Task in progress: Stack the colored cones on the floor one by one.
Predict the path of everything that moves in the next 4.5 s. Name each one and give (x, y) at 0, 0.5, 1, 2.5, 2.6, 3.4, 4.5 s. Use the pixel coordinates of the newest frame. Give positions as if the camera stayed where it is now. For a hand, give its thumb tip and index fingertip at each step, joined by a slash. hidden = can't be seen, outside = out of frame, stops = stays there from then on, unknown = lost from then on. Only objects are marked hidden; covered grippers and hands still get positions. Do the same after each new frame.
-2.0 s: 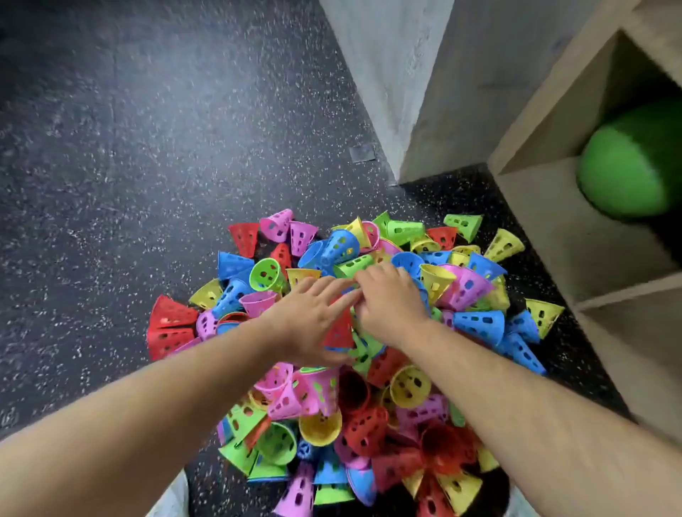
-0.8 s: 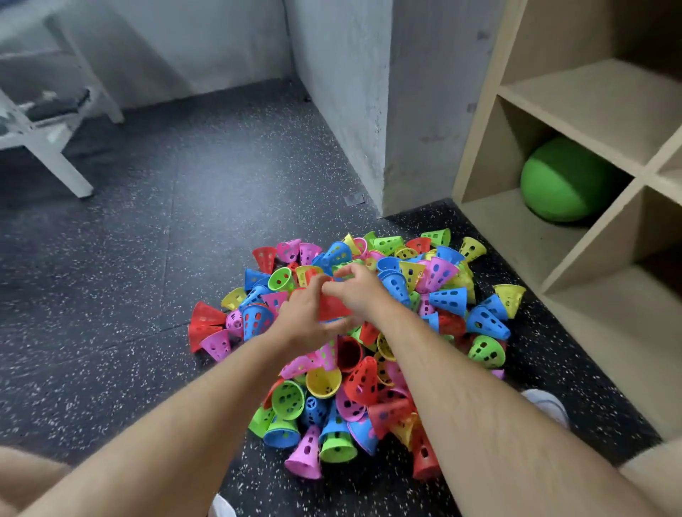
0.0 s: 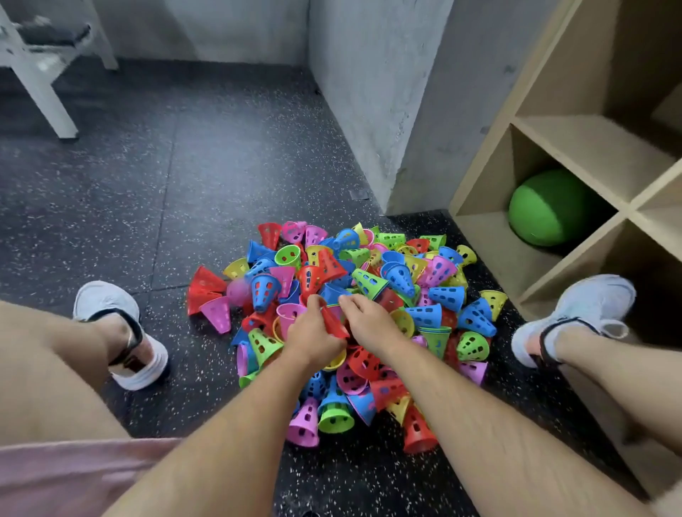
stack of cones with red base: (334, 322) (328, 326) (312, 333) (347, 322) (346, 318) (345, 287) (354, 275)
green cone: hidden hidden hidden (348, 309) (347, 303) (346, 277) hidden
nested green and blue cones: (369, 282) (369, 282) (369, 282) (369, 282) (369, 282) (368, 285) (361, 271)
left hand: (342, 338)/(328, 309) (357, 341)/(331, 310) (329, 342)/(295, 312) (354, 328)/(334, 304) (354, 323)/(334, 299) (358, 295)/(341, 263) (360, 293)/(348, 255)
right hand: (341, 298)/(339, 314) (365, 302)/(363, 305) (331, 312)/(333, 299) (368, 293)/(370, 291) (361, 295)/(361, 296) (361, 296)/(377, 273) (346, 277)/(352, 253)

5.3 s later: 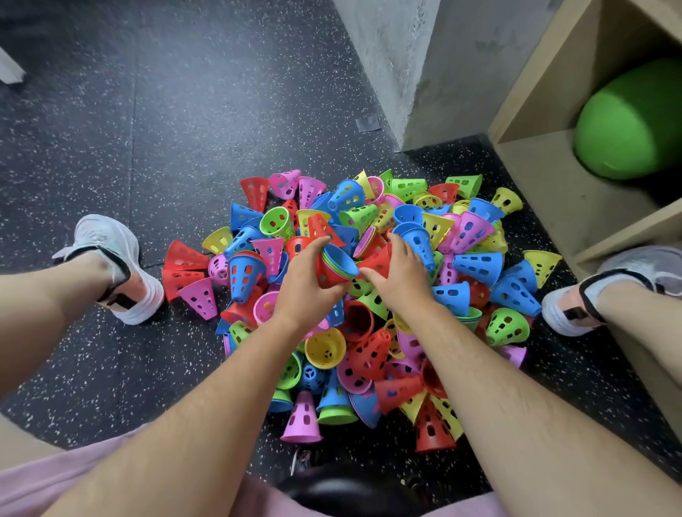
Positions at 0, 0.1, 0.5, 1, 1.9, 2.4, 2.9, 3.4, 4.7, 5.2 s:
stack of cones with red base: (334, 271) (336, 269) (342, 265) (345, 258) (354, 262) (356, 262) (330, 274) (200, 301) (170, 325) (173, 335)
red cone: (375, 261) (380, 251) (374, 238) (353, 251) hidden hidden hidden hidden hidden hidden
nested red and pink cones: (368, 243) (368, 243) (368, 243) (368, 243) (378, 225) (364, 253) (335, 266) (199, 292) (164, 315) hidden
red cone: (183, 257) (183, 257) (183, 257) (183, 257) (183, 257) (183, 257) (183, 257) (183, 257) (173, 265) (173, 314)
left hand: (349, 283)/(328, 237) (350, 283)/(330, 236) (337, 277)/(323, 238) (360, 275)/(337, 228) (372, 278)/(348, 232) (371, 280)/(351, 231) (339, 293)/(323, 245) (220, 312)/(185, 273) (187, 333)/(149, 310) (197, 333)/(164, 323)
right hand: (360, 266)/(392, 233) (365, 254)/(393, 224) (363, 233)/(375, 206) (377, 234)/(379, 216) (388, 225)/(392, 230) (383, 258)/(379, 245) (360, 276)/(351, 260) (239, 288)/(225, 279) (180, 268)/(177, 266) (201, 316)/(166, 302)

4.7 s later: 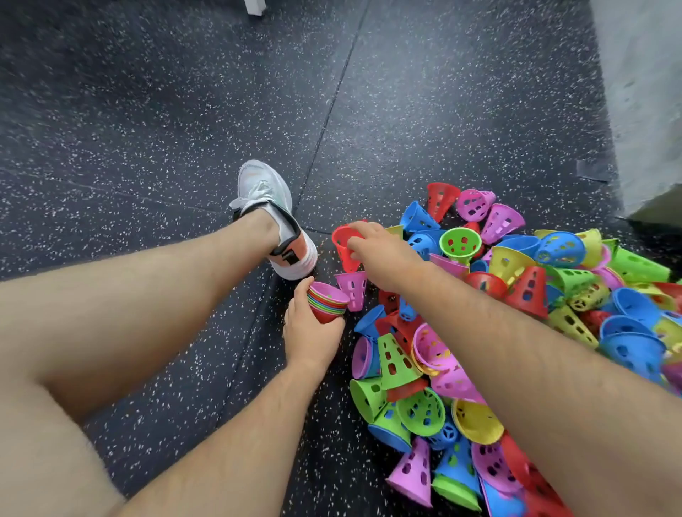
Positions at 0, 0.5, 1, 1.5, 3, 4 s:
stack of cones with red base: (326, 304) (329, 318) (319, 313) (321, 312) (336, 313) (367, 325)
red cone: (347, 245) (336, 298) (321, 305) (323, 303) hidden hidden
pink cone: (353, 289) (353, 289) (344, 291) (345, 281) (339, 300) hidden
red cone: (339, 255) (339, 255) (339, 255) (339, 255) (346, 244) (373, 313)
left hand: (339, 320)/(313, 280) (351, 328)/(325, 302) (330, 331)/(310, 306) (332, 328)/(309, 302) (347, 327)/(318, 299) (374, 351)/(356, 313)
right hand: (358, 254)/(353, 249) (367, 316)/(340, 285) (357, 293)/(340, 270) (367, 287)/(360, 286) (361, 249)/(353, 243) (409, 327)/(417, 302)

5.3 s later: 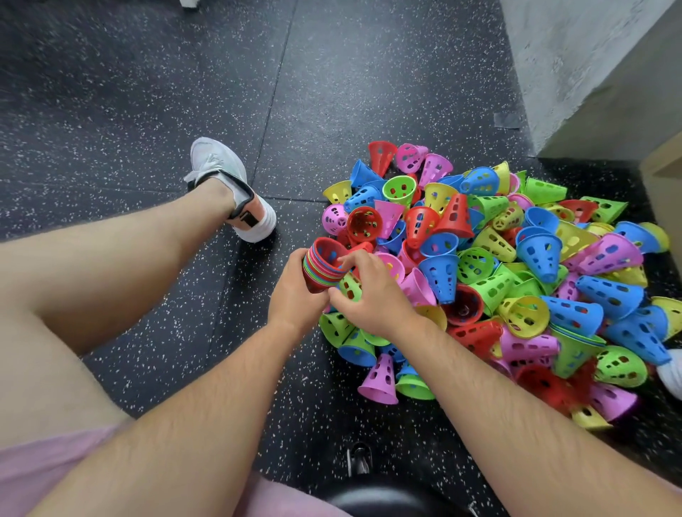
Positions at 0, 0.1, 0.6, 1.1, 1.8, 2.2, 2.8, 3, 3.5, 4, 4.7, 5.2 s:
stack of cones with red base: (323, 268) (321, 271) (307, 294) (291, 282) (307, 284) (311, 285) (316, 288) (319, 291) (319, 295) (319, 302) (311, 301) (306, 303)
nested blue and red cones: (329, 256) (326, 259) (314, 284) (295, 271) hidden hidden hidden hidden hidden hidden hidden hidden
green cone: (336, 327) (336, 327) (331, 327) (332, 300) (314, 273) (318, 276) (323, 277) (326, 278) hidden hidden hidden hidden
red cone: (362, 249) (362, 249) (362, 249) (362, 249) (362, 249) (348, 261) (366, 246) (353, 258) (327, 288) (327, 295) hidden hidden
nested green and red cones: (351, 287) (351, 287) (351, 287) (351, 287) (351, 287) (351, 287) (351, 287) (351, 287) (351, 287) (358, 302) (339, 273) (311, 289)
left hand: (333, 292)/(319, 260) (333, 294)/(314, 263) (313, 316)/(298, 290) (303, 303)/(281, 280) (324, 304)/(299, 278) (323, 305)/(302, 281) (325, 307)/(307, 281) (331, 308)/(314, 282) (331, 316)/(310, 290) (323, 325)/(309, 298) (322, 322)/(304, 298) (331, 332)/(307, 298)
right hand: (333, 290)/(343, 270) (342, 293)/(348, 270) (349, 347)/(334, 336) (366, 315)/(347, 304) (348, 292)/(337, 278) (348, 287)/(349, 273) (352, 261)/(379, 238) (344, 269)/(368, 239) (366, 294)/(377, 299) (373, 315)/(375, 325) (360, 276)/(361, 274) (328, 306)/(316, 296)

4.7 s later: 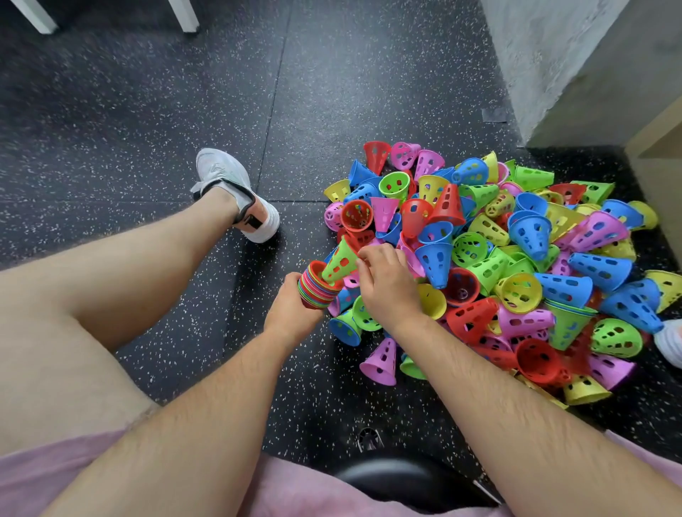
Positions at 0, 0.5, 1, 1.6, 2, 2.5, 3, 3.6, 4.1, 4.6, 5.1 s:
stack of cones with red base: (318, 288) (314, 291) (310, 284) (315, 285) (314, 284) (312, 284) (305, 282) (312, 283) (309, 279) (302, 271) (307, 270)
nested green and red cones: (342, 261) (317, 278) (314, 277) (318, 279) hidden hidden hidden hidden hidden hidden hidden
nested yellow and pink cones: (370, 257) (370, 257) (347, 262) (326, 249) (306, 268) (305, 269) (299, 266) (308, 269) hidden hidden hidden
nested blue and pink cones: (341, 302) (341, 302) (341, 302) (341, 302) (340, 294) (338, 284) (337, 270) (338, 245) (313, 270) (307, 263) (312, 261)
left hand: (328, 306)/(311, 287) (337, 316)/(314, 287) (322, 300)/(305, 284) (332, 303)/(312, 283) (329, 300)/(305, 280) (325, 299)/(302, 280) (320, 302)/(294, 279) (323, 304)/(303, 280) (316, 299)/(298, 276) (309, 290)/(290, 268) (309, 288)/(292, 268)
right hand: (362, 262)/(362, 261) (333, 292)/(322, 284) (372, 301)/(365, 288) (344, 267)/(346, 267) (323, 294)/(324, 280) (331, 305)/(328, 293) (346, 287)/(342, 274) (342, 261)/(344, 256) (313, 291)/(324, 269) (340, 257)/(327, 237) (345, 262)/(347, 260)

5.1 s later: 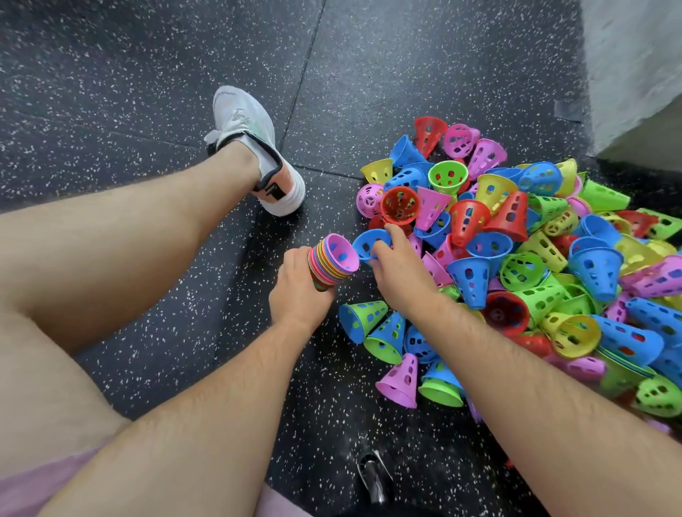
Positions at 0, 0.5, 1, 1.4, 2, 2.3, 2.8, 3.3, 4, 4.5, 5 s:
stack of cones with red base: (331, 262) (354, 250) (357, 247) (361, 250) (358, 252) (356, 255) (348, 250) (351, 250) (354, 262) (342, 271) (333, 274)
nested green and red cones: (401, 206) (401, 206) (401, 206) (400, 203) (410, 211) (371, 243) (353, 241) (357, 243) hidden hidden hidden
pink cone: hidden hidden hidden hidden hidden (416, 213) (416, 213) (410, 207) (375, 242) (353, 264) (343, 268)
nested green and blue cones: (362, 320) (362, 320) (362, 320) (362, 320) (362, 320) (362, 320) (362, 320) (362, 320) (362, 320) (356, 321) (361, 299)
left hand: (332, 284)/(314, 256) (355, 272)/(336, 238) (357, 270)/(338, 240) (355, 273)/(340, 238) (358, 275)/(342, 242) (365, 277)/(343, 245) (362, 277)/(345, 249) (362, 276)/(343, 246) (369, 283)/(353, 252) (351, 296)/(336, 269) (346, 301)/(327, 278)
right hand: (378, 261)/(380, 259) (387, 255)/(396, 247) (403, 237)/(403, 216) (396, 223)/(404, 221) (428, 225)/(428, 222) (384, 269)/(383, 257) (389, 243)/(381, 233) (399, 218)/(405, 223) (384, 264)/(378, 256) (381, 316)/(371, 306) (353, 322)/(372, 292)

